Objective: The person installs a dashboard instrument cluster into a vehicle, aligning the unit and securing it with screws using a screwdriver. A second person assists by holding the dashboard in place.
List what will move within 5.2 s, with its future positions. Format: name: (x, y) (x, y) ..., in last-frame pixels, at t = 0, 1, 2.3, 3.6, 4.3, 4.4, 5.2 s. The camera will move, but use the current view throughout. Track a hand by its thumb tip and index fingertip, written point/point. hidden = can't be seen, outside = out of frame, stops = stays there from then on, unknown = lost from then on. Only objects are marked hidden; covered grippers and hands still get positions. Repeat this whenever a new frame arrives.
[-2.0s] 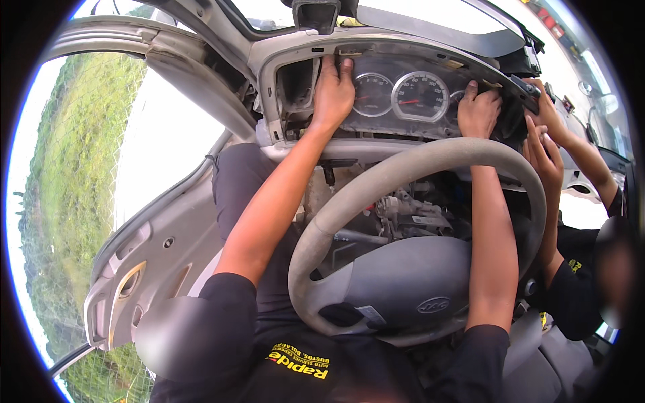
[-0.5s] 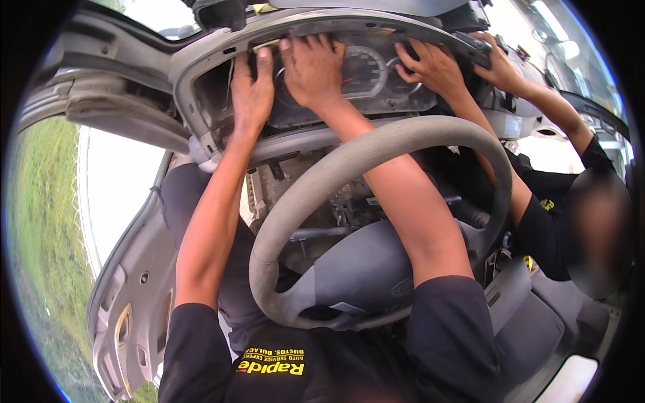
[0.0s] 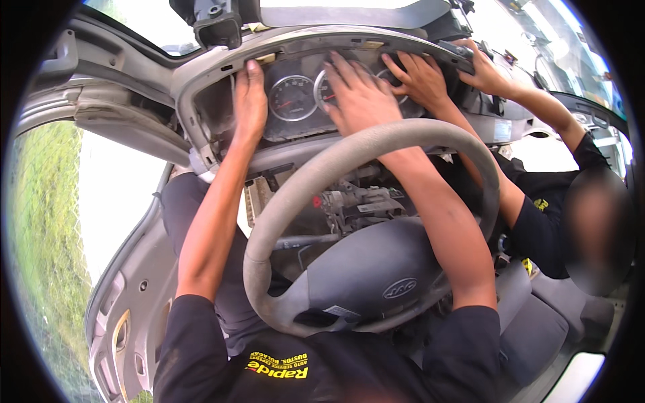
dashboard instrument cluster: (338, 93) (341, 90) (348, 103) (343, 105) stops
left hand: (249, 65)/(245, 60) (273, 62)/(263, 58) (272, 73)/(273, 92) (280, 79)/(269, 90) (280, 79)/(273, 90) (277, 79)/(269, 87) (269, 85)/(258, 93)
right hand: (326, 100)/(326, 63) (411, 75)/(432, 75) (422, 82)/(428, 95) (404, 85)/(416, 90) (414, 81)/(418, 94) (414, 81)/(419, 93) (413, 126)/(417, 139)

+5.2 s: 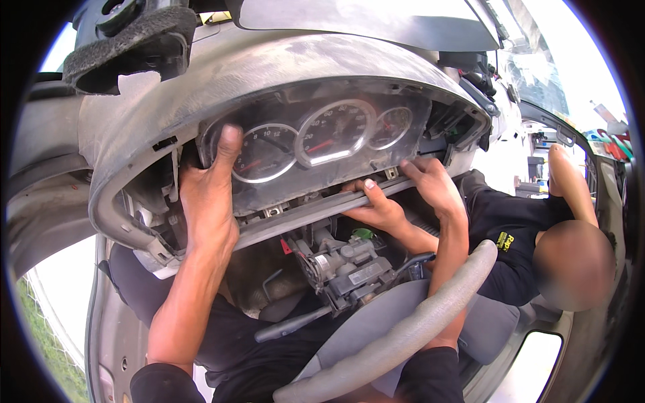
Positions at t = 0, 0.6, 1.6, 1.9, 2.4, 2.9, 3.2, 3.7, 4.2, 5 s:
dashboard instrument cluster: (328, 139) (330, 138) (329, 129) (326, 132) (325, 129) (329, 126) (321, 127) (309, 118) (312, 122) (327, 133)
left hand: (235, 128)/(210, 121) (242, 123)/(222, 130) (238, 101)/(198, 77) (244, 93)/(201, 75) (236, 83)/(196, 70) (217, 85)/(193, 69) (168, 104)/(191, 78) (190, 74)/(222, 76) (180, 74)/(216, 75) (174, 106)/(188, 84)
right hand: (403, 163)/(401, 172) (404, 165)/(405, 163) (395, 91)/(403, 74) (394, 88)/(399, 72) (387, 87)/(402, 54) (392, 88)/(396, 73) (402, 86)/(397, 75) (395, 100)/(402, 72) (401, 97)/(404, 72) (414, 89)/(414, 69)

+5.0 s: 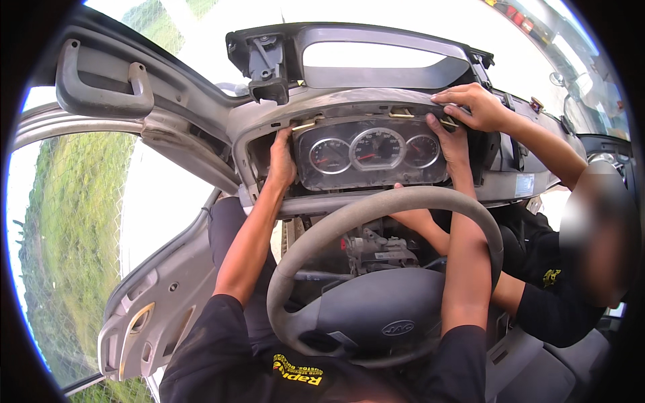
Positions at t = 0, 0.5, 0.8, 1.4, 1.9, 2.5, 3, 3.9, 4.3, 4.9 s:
dashboard instrument cluster: (375, 153) (378, 156) (377, 154) (381, 158) (379, 156) (381, 160) (382, 162) (381, 161) (385, 168) (380, 164)
left hand: (286, 126)/(295, 118) (291, 132)/(300, 126) (295, 132)/(303, 123) (332, 128)/(320, 122) (322, 118)/(311, 113) (317, 117)/(313, 118) (324, 119)/(321, 120) (317, 119)/(316, 122) (316, 121)/(312, 122) (309, 129)/(305, 122)
right hand: (427, 117)/(437, 107) (432, 120)/(442, 109) (432, 118)/(441, 110) (442, 127)/(439, 125) (413, 187)/(388, 190) (421, 196)/(392, 200) (427, 200)/(395, 206) (423, 199)/(391, 204) (420, 210)/(393, 207) (420, 189)/(394, 188)

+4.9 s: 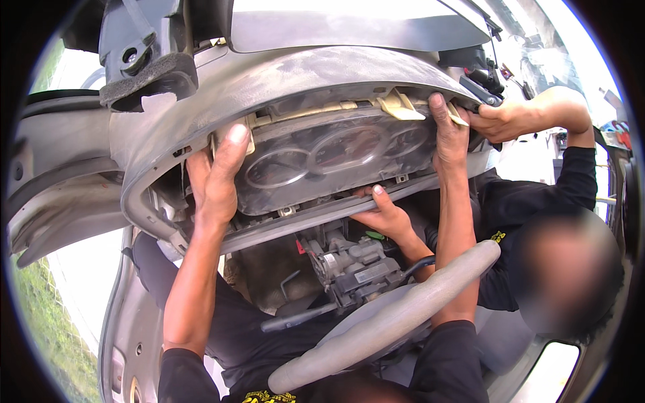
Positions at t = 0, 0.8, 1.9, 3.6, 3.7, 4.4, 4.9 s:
dashboard instrument cluster: (341, 154) (342, 138) (338, 147) (343, 146) (342, 146) (339, 144) (318, 145)
left hand: (236, 130)/(223, 107) (237, 95)/(206, 75) (225, 116)/(220, 95) (264, 120)/(251, 115) (277, 120)/(261, 123) (272, 113)/(256, 131) (270, 121)/(253, 120)
right hand: (381, 167)/(352, 172) (417, 83)/(414, 78) (417, 89)/(414, 81) (427, 104)/(435, 91) (422, 104)/(433, 87) (411, 100)/(423, 87) (368, 186)/(382, 162)

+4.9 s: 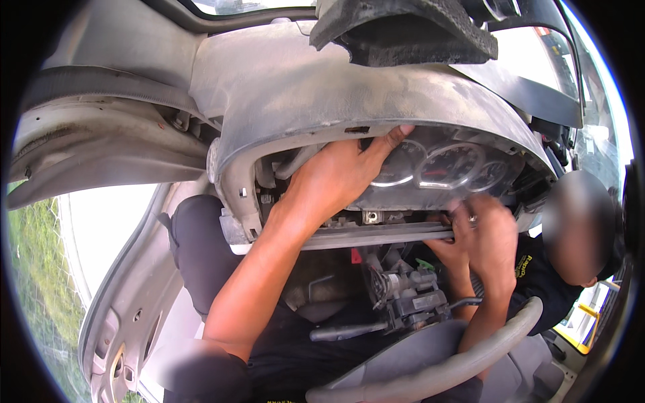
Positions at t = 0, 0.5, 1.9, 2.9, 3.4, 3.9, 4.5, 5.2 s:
left hand: (414, 130)/(371, 115) (415, 150)/(367, 126) (388, 148)/(350, 135) (405, 150)/(350, 123) (405, 153)/(354, 135) (402, 151)/(357, 132) (400, 150)/(353, 135) (395, 149)/(351, 140)
right hand: (452, 221)/(467, 201) (409, 253)/(410, 229) (407, 275)/(417, 226) (487, 240)/(490, 219) (486, 242)/(490, 220) (490, 241)/(494, 218) (483, 245)/(487, 224) (481, 244)/(480, 220)

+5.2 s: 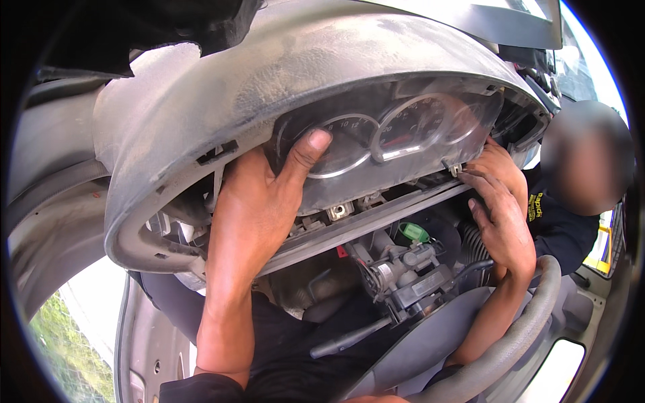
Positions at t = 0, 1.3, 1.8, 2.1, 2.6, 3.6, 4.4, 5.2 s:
dashboard instrument cluster: (401, 136) (371, 82) (347, 74) (368, 101) (396, 120) (405, 136) stops
black and blue screwdriver: hidden hidden (387, 327) (387, 327) hidden hidden outside (462, 332)
left hand: (330, 134)/(286, 136) (259, 94)/(229, 101) (233, 88)/(203, 72) (270, 149)/(233, 131) (293, 152)/(247, 177) (320, 215)/(288, 202) (328, 228)/(311, 212) (331, 241)/(323, 220)
right hand: (476, 205)/(468, 178) (471, 365)/(471, 354) (446, 328)/(444, 327) (432, 295)/(442, 282) (446, 302)/(452, 290) (438, 295)/(439, 284) (506, 368)/(526, 346) (559, 199)/(525, 184)

